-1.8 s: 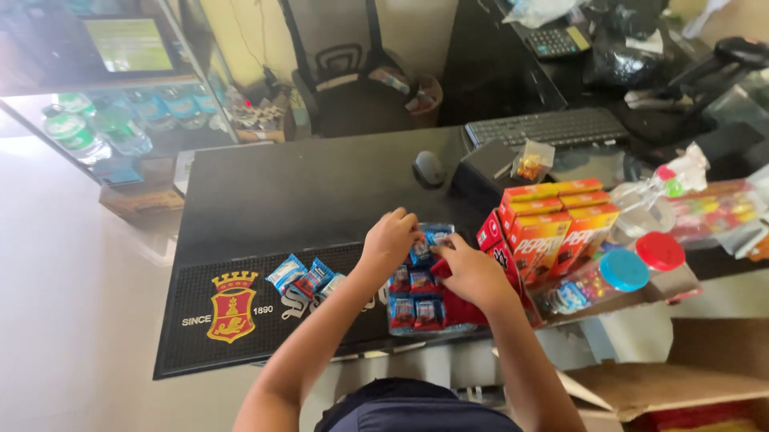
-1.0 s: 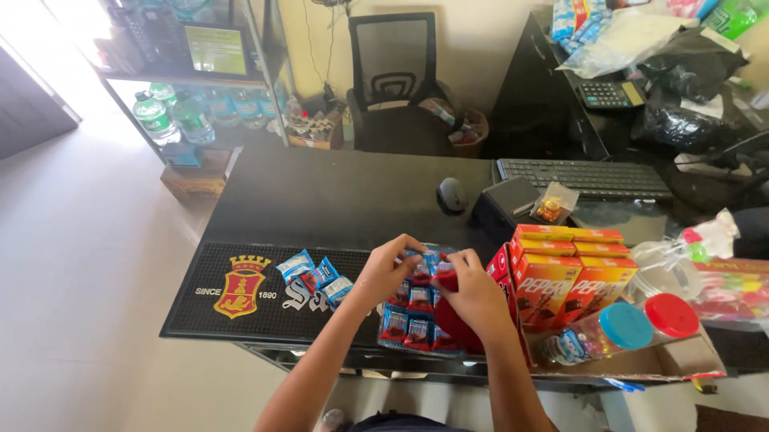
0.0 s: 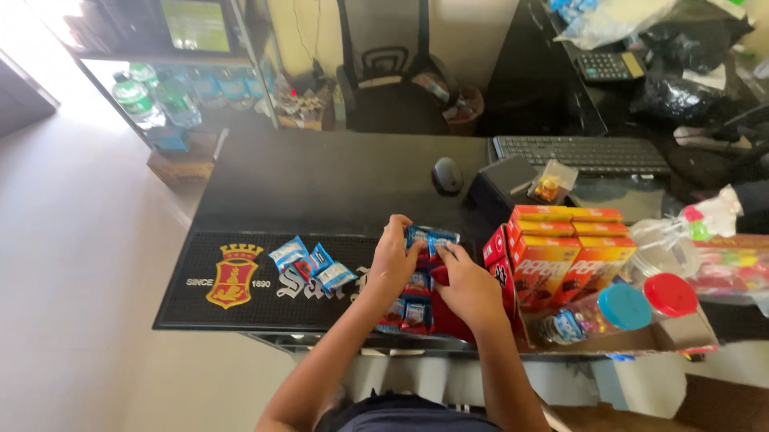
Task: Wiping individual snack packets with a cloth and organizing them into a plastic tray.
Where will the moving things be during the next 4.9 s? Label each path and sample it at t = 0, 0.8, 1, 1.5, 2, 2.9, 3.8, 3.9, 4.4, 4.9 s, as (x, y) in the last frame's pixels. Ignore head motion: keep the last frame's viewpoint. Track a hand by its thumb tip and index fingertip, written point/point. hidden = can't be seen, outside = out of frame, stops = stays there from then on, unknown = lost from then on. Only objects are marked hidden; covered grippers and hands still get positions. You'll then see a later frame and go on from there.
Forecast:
red cloth: (445, 312) (445, 316) (444, 294) (358, 257) (308, 246) (377, 239) (420, 276) (404, 280) (418, 296) (418, 300)
blue and red snack packet: (288, 254) (288, 254) (288, 254) (314, 237) (265, 214) (322, 228) (354, 239) (356, 245) (377, 237) (403, 207)
blue and red snack packet: (417, 241) (420, 247) (419, 246) (433, 236) (433, 236) hidden hidden hidden hidden hidden
left hand: (422, 243)/(410, 226) (424, 260)/(420, 254) (418, 258)/(418, 247) (323, 255)/(314, 229) (298, 247)/(303, 222) (362, 265)/(358, 251) (381, 280)/(396, 271) (377, 274)/(388, 260) (388, 282)/(394, 261) (400, 267)/(399, 257)
right hand: (437, 286)/(439, 250) (436, 288)/(441, 253) (442, 265)/(449, 243) (360, 231)/(364, 214) (301, 219)/(299, 213) (369, 226)/(379, 217) (422, 258)/(430, 245) (406, 283)/(409, 251) (414, 290)/(422, 263) (399, 297)/(411, 277)

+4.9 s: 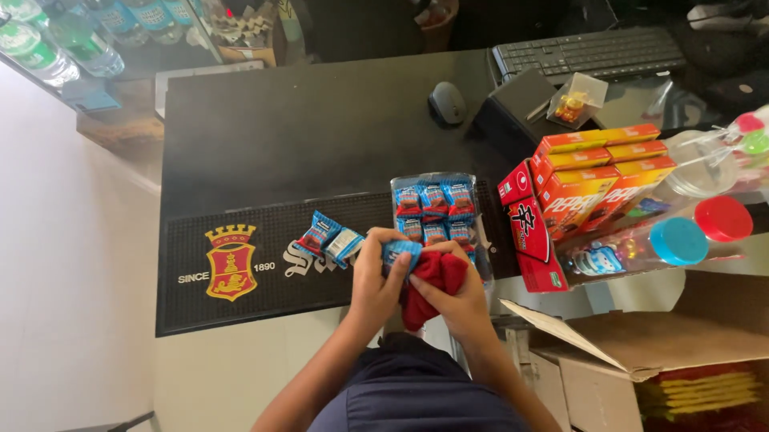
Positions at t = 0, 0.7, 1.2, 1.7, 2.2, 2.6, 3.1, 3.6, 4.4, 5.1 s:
red cloth: (435, 282) (425, 266) (416, 257) (407, 242) (333, 213) (273, 233) (339, 235) (383, 274) (421, 270) (461, 263)
blue and red snack packet: (401, 254) (394, 204) (386, 207) (373, 202) stops
blue and red snack packet: (318, 233) (318, 233) (318, 233) (318, 233) (258, 223) (277, 230) (305, 240) (337, 252) (385, 239) (422, 216)
left hand: (407, 252)/(402, 239) (403, 190)/(385, 185) (400, 198)/(394, 194) (350, 201)/(352, 194) (293, 214)/(276, 202) (273, 233)/(282, 212) (334, 250)/(331, 229) (361, 252)/(367, 229) (390, 266)/(383, 235) (421, 248)/(417, 230)
right hand: (413, 284)/(421, 256) (421, 265)/(407, 215) (416, 266)/(401, 215) (405, 255)/(385, 200) (327, 209)/(329, 182) (259, 232)/(263, 188) (330, 223)/(330, 202) (365, 289)/(375, 238) (401, 278)/(414, 245) (439, 264)/(459, 239)

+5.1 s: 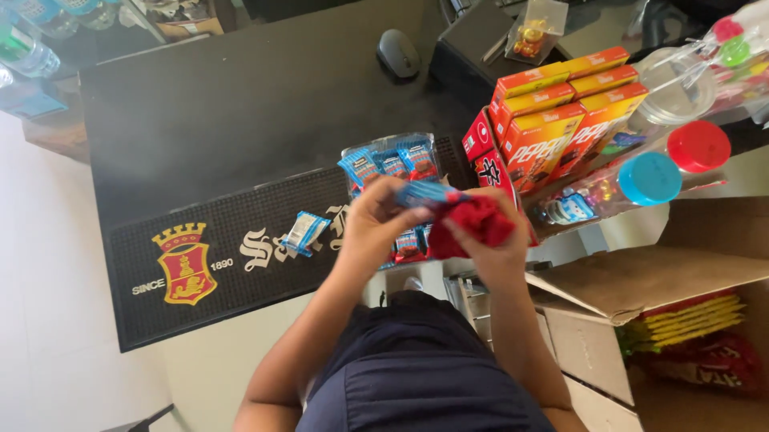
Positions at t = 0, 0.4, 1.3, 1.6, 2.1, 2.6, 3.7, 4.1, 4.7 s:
red cloth: (471, 226) (476, 245) (424, 234) (329, 267) (339, 260) (404, 250) (432, 287) (488, 258) (415, 276)
blue and red snack packet: (423, 194) (430, 208) (414, 246) (404, 268) stops
blue and red snack packet: (304, 233) (304, 233) (311, 242) (270, 259) (276, 290) (290, 274) (403, 263) (375, 232) (367, 234)
left hand: (423, 216)/(416, 195) (430, 213)/(409, 189) (333, 244)/(317, 216) (300, 257)/(293, 239) (320, 285)/(316, 248) (333, 268)/(330, 247) (404, 270)/(392, 247) (378, 244)/(367, 223) (379, 259)/(373, 243)
right hand: (445, 230)/(466, 198) (463, 247)/(470, 207) (408, 235)/(435, 184) (320, 274)/(328, 218) (325, 255)/(325, 217) (417, 229)/(418, 202) (410, 292)/(413, 252) (494, 232)/(502, 220) (405, 285)/(399, 251)

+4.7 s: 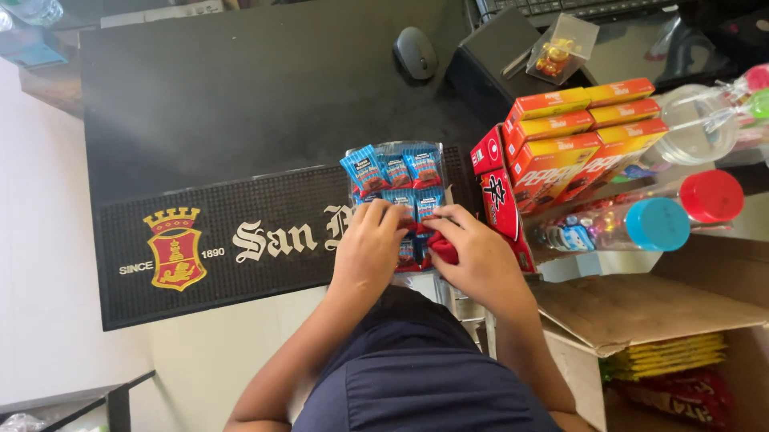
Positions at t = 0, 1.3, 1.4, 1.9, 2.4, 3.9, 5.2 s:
red cloth: (442, 248) outside outside outside outside outside outside
blue and red snack packet: (399, 204) (513, 209) stops
handful of blue snack packets: hidden hidden (632, 374) (632, 374) (632, 374) (609, 367) hidden
left hand: (405, 232)/(400, 216) (723, 363)/(745, 359) (759, 365)/outside (668, 380)/(674, 371) (631, 378)/(641, 372) (608, 377)/(605, 371) (626, 390)/(627, 388)
right hand: (432, 257)/(426, 224) outside outside outside outside outside outside

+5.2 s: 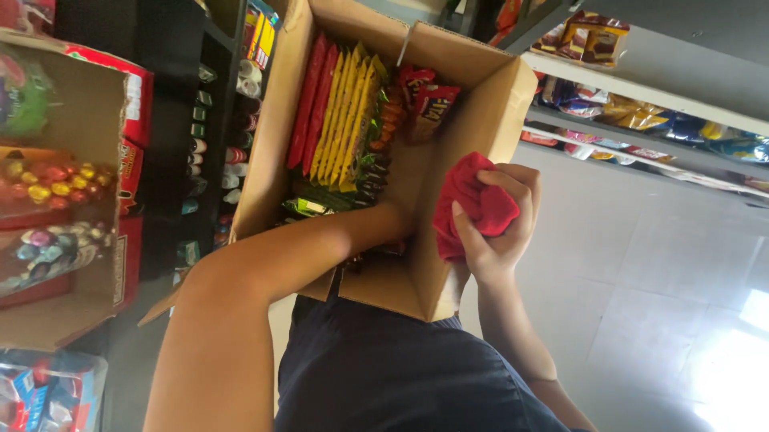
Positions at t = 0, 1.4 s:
left hand: (421, 221)/(425, 214) outside
right hand: (456, 205)/(485, 179) outside

